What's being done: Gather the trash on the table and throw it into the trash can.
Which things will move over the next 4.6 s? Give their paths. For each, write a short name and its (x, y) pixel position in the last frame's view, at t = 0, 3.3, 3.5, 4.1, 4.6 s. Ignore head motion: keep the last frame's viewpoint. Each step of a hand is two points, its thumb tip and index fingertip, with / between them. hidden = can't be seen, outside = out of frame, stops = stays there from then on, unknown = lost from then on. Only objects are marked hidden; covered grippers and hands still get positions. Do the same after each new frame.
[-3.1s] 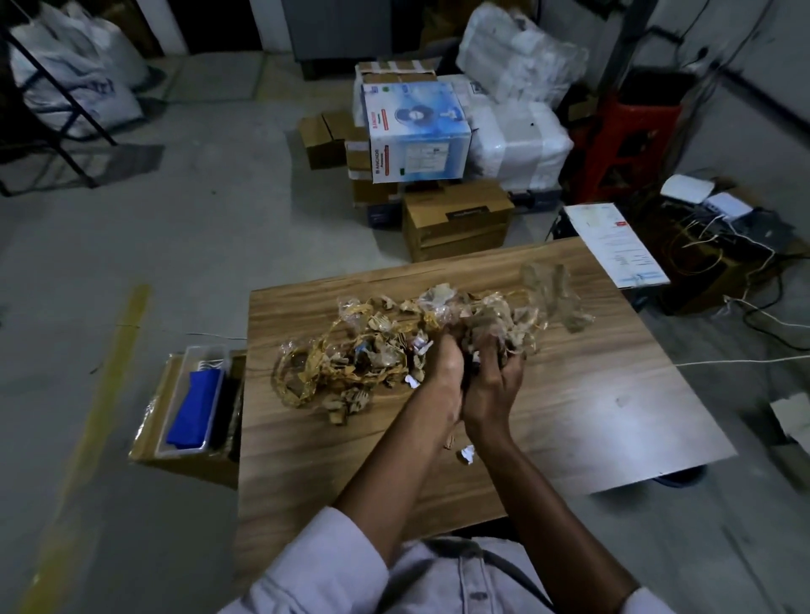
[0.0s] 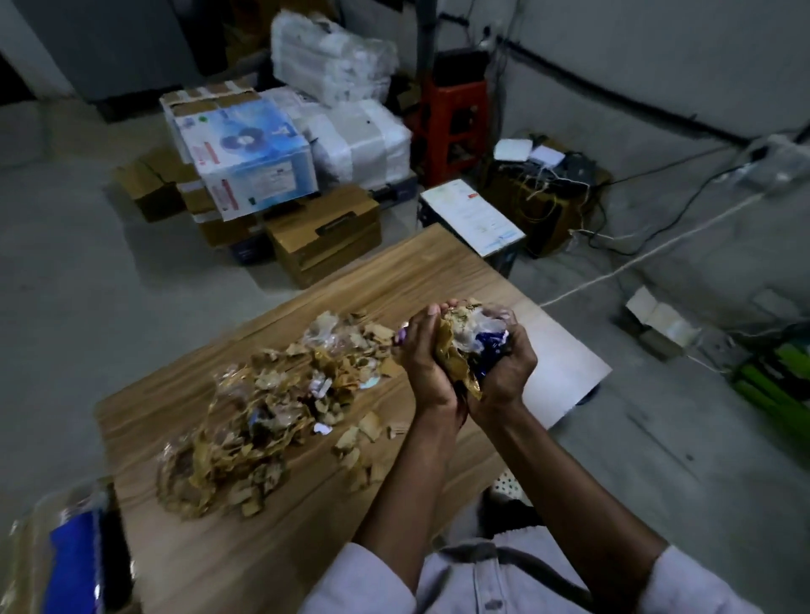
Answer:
pile of cardboard scraps and wrappers: hidden (287, 407) (287, 407) (292, 401) (304, 400)

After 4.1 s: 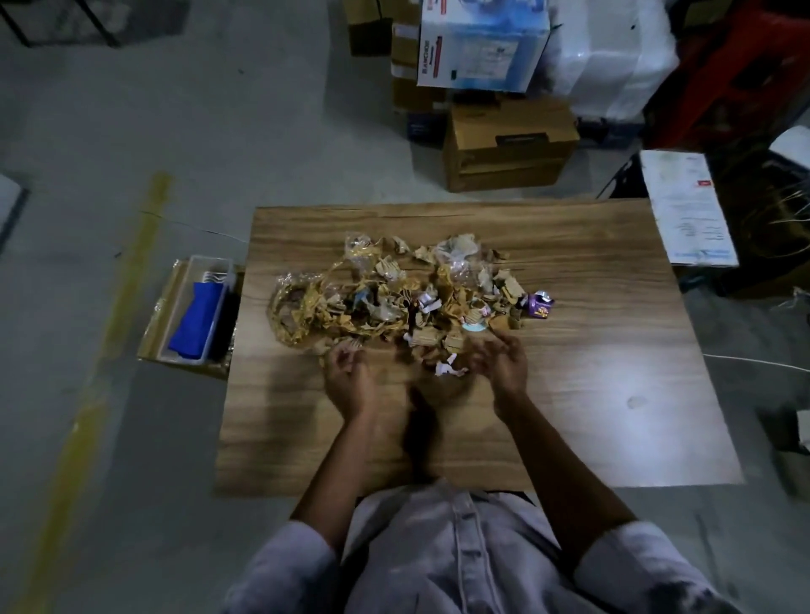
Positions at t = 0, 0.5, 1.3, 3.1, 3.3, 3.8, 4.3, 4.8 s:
pile of cardboard scraps and wrappers: (405, 304) (413, 307) (423, 296) (482, 309) (497, 312) (495, 322) (503, 310) (511, 328)
left hand: (363, 354)/(352, 347) (354, 279)/(344, 281) (414, 290)/(405, 291) (473, 338)/(485, 336) (510, 297)/(522, 299) (481, 298)/(483, 305) (498, 314)/(501, 298) (520, 322)/(524, 297)
right hand: (490, 349)/(491, 335) (466, 320)/(474, 317) (426, 283)/(439, 297) (496, 293)/(503, 281) (508, 296)/(515, 279) (511, 306)/(506, 292) (510, 307)/(504, 297) (527, 309)/(552, 287)

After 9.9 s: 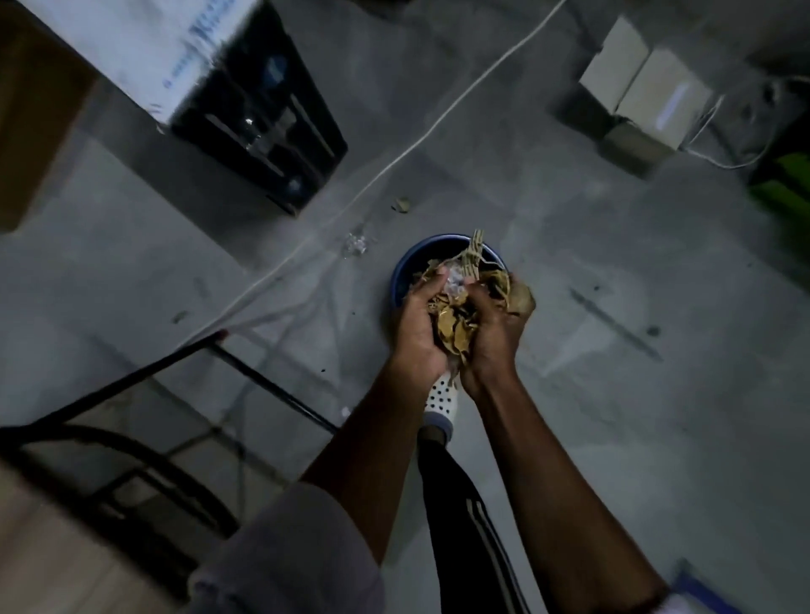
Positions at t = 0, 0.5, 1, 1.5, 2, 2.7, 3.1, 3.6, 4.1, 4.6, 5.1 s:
pile of cardboard scraps and wrappers: hidden (451, 290) (248, 441) outside outside outside outside outside outside outside outside

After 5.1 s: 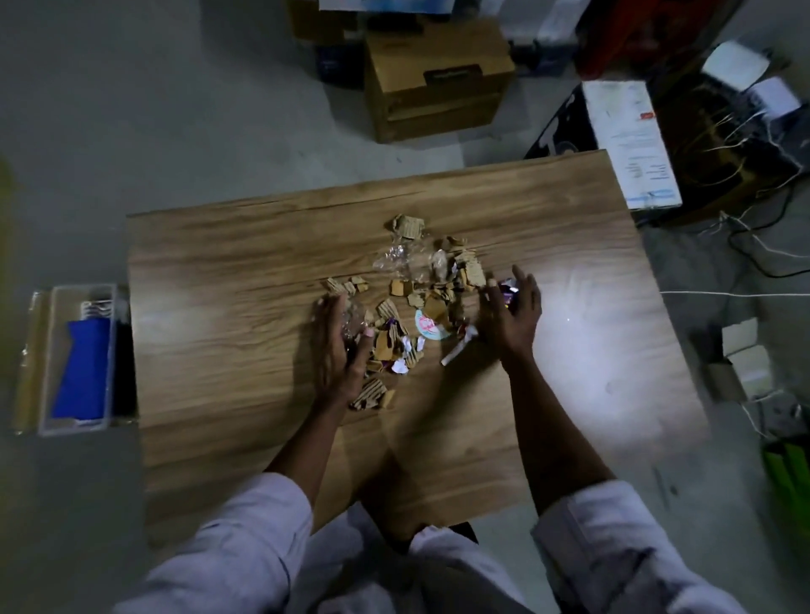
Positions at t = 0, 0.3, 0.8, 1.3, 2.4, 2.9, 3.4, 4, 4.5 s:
pile of cardboard scraps and wrappers: (408, 314) (395, 322) (394, 327) (401, 329) (400, 335) (391, 339) (380, 350) (363, 344) (454, 311)
left hand: (367, 325)/(341, 297) (375, 328)/(348, 297) (373, 328)/(352, 298) (369, 327)/(352, 299) (351, 298)/(340, 267) (377, 311)/(377, 290) (371, 334)/(369, 320) (326, 323)/(339, 319) (380, 298)/(366, 274)
right hand: (491, 284)/(507, 272) (417, 313)/(426, 288) (380, 251)/(392, 228) (434, 248)/(438, 236) (439, 366)/(470, 302) (357, 409)/(390, 321) (369, 371)/(379, 316) (357, 362)/(353, 331) (439, 311)/(458, 293)

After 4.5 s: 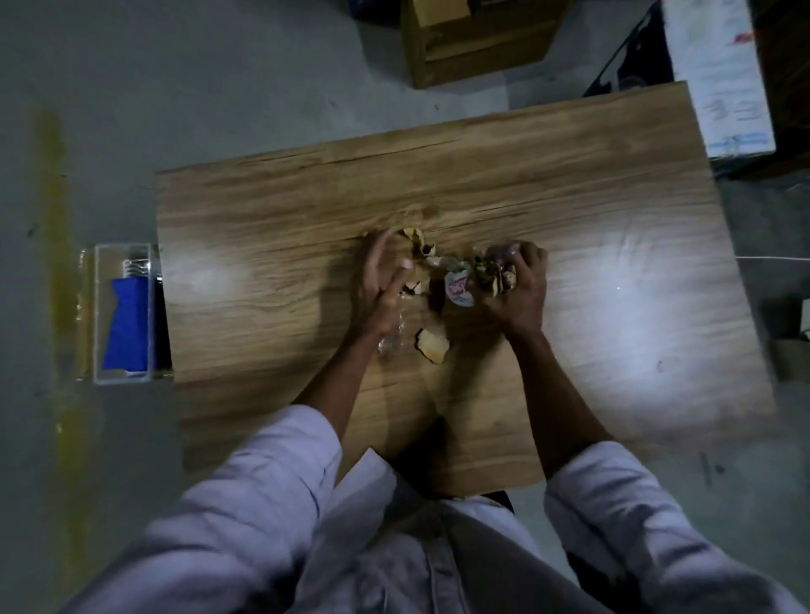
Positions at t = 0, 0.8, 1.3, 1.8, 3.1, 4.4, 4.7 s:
pile of cardboard scraps and wrappers: (487, 276) (438, 285) (438, 338) (408, 347) (426, 337) (465, 307) (466, 309)
left hand: (406, 261)/(391, 235) (426, 283)/(417, 278) (356, 272)/(358, 283) (354, 299)/(357, 312) (391, 319)/(366, 308) (418, 290)/(444, 293) (406, 299)/(447, 301)
right hand: (470, 277)/(492, 256) (437, 287)/(458, 257) (430, 366)/(436, 317) (406, 373)/(416, 331) (434, 344)/(441, 320) (435, 301)/(474, 277) (429, 309)/(472, 274)

